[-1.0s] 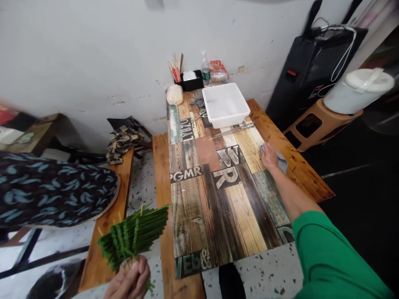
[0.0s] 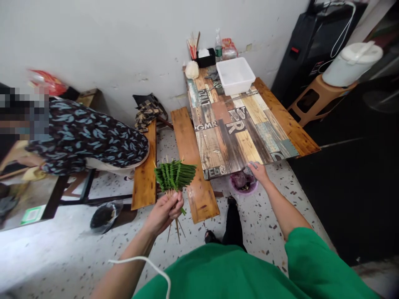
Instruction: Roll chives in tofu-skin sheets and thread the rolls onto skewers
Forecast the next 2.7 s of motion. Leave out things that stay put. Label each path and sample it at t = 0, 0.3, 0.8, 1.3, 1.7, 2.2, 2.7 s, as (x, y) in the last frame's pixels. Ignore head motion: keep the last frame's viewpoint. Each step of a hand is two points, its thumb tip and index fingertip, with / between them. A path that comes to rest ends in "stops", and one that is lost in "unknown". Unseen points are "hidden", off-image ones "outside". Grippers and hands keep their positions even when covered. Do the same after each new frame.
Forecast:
bunch of chive skewers: (175, 176) (176, 174) (186, 170) (204, 137) (219, 121) hidden hidden
grey cleaning cloth: (251, 169) (256, 176) (250, 181) (265, 176) (258, 128) hidden hidden
left hand: (181, 193)/(179, 201) (181, 190)/(180, 198) (198, 164)/(197, 173) (212, 131)/(214, 139) (220, 121)/(221, 122) unknown
right hand: (247, 164)/(248, 168) (259, 163)/(254, 168) (249, 168)/(247, 173) (274, 154)/(272, 160) (253, 130)/(252, 128) unknown

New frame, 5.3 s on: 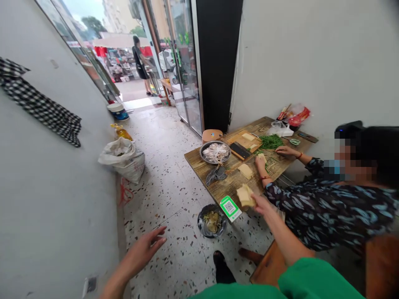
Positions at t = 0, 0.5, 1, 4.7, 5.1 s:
left hand: (166, 237)/(168, 228) outside unknown

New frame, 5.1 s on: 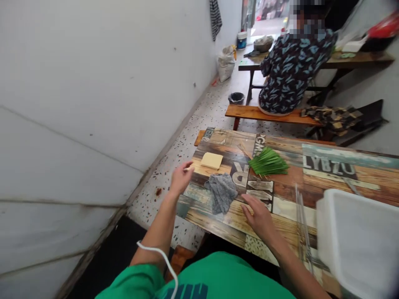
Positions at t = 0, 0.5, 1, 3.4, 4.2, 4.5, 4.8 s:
grey cleaning cloth: (221, 191) (224, 206) (351, 277) (349, 211) stops
left hand: (193, 166)/(193, 162) (212, 197)/(216, 194) (210, 202)/(214, 196) (208, 199)/(212, 194) (206, 172)/(209, 165) (207, 164)/(207, 157) (206, 163)/(207, 159)
right hand: (243, 205)/(239, 196) (232, 204)/(227, 196) outside/(378, 278) unknown

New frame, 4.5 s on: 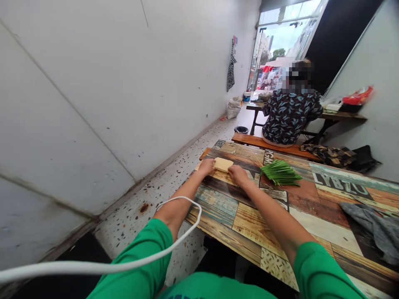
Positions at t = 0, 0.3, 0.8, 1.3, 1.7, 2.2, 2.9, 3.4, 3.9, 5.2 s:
single tofu-skin sheet: hidden hidden (222, 163) (234, 163) (240, 182) (249, 214) stops
bundle of cut chives: hidden hidden hidden hidden hidden hidden (307, 172) (284, 205) (249, 187) (240, 241)
bamboo skewer: hidden hidden hidden hidden hidden hidden (325, 173) (302, 192) (256, 198) (276, 244)
left hand: (216, 169)/(216, 162) (215, 167)/(216, 164) (216, 164)/(217, 164) (222, 163)/(223, 157) (225, 181)/(228, 174) (244, 206)/(248, 202) (254, 172)/(258, 165) (273, 190)/(271, 185) (240, 185)/(235, 185) (264, 240)/(255, 238)
right hand: (230, 172)/(229, 173) (227, 170)/(227, 172) (229, 167)/(229, 168) (239, 155)/(241, 160) (250, 193)/(256, 197) (276, 187)/(280, 191) (323, 170)/(322, 179) (293, 181)/(300, 195) (257, 204)/(251, 205) (282, 255)/(273, 258)

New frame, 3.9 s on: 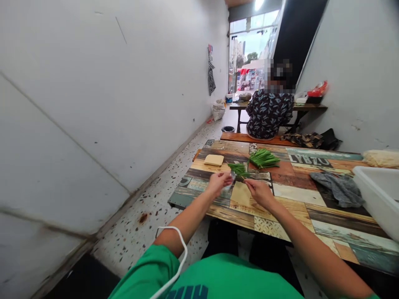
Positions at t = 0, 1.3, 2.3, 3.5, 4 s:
bundle of cut chives: (238, 171) (237, 194) (225, 184) (213, 173) (206, 174)
bamboo skewer: (244, 178) (258, 199) (249, 188) (314, 186) (314, 186)
left hand: (230, 171)/(227, 172) (249, 197)/(245, 202) (241, 186)/(246, 189) (215, 184)/(218, 168) (204, 183)/(206, 178)
right hand: (246, 183)/(241, 186) (264, 207)/(260, 214) (256, 195)/(248, 195) (271, 179)/(270, 180) (209, 181)/(212, 180)

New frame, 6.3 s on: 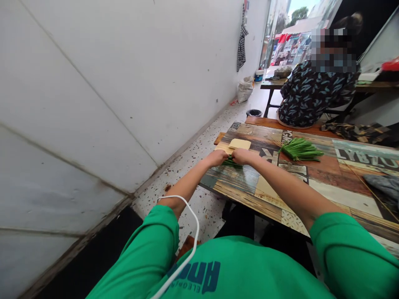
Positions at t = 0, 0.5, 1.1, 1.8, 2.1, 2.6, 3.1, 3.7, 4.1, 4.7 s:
small pinch of chives: (229, 158) (232, 156) (255, 157) (252, 165) (233, 157) (230, 158) (232, 154) (249, 163) (255, 169) (272, 182)
left hand: (227, 159)/(229, 160) (229, 156)/(230, 159) (256, 158)/(260, 150) (250, 161)/(258, 158) (230, 158)/(235, 157) (226, 159)/(229, 158) (228, 154)/(232, 149) (241, 154)/(240, 159) (256, 163)/(262, 163) (269, 182)/(272, 181)
right hand: (234, 160)/(233, 160) (235, 158)/(236, 160) (250, 156)/(256, 158) (246, 155)/(255, 162) (231, 160)/(238, 161) (235, 158)/(235, 160) (235, 155)/(235, 156) (243, 158)/(249, 161) (252, 160)/(259, 163) (273, 184)/(274, 185)

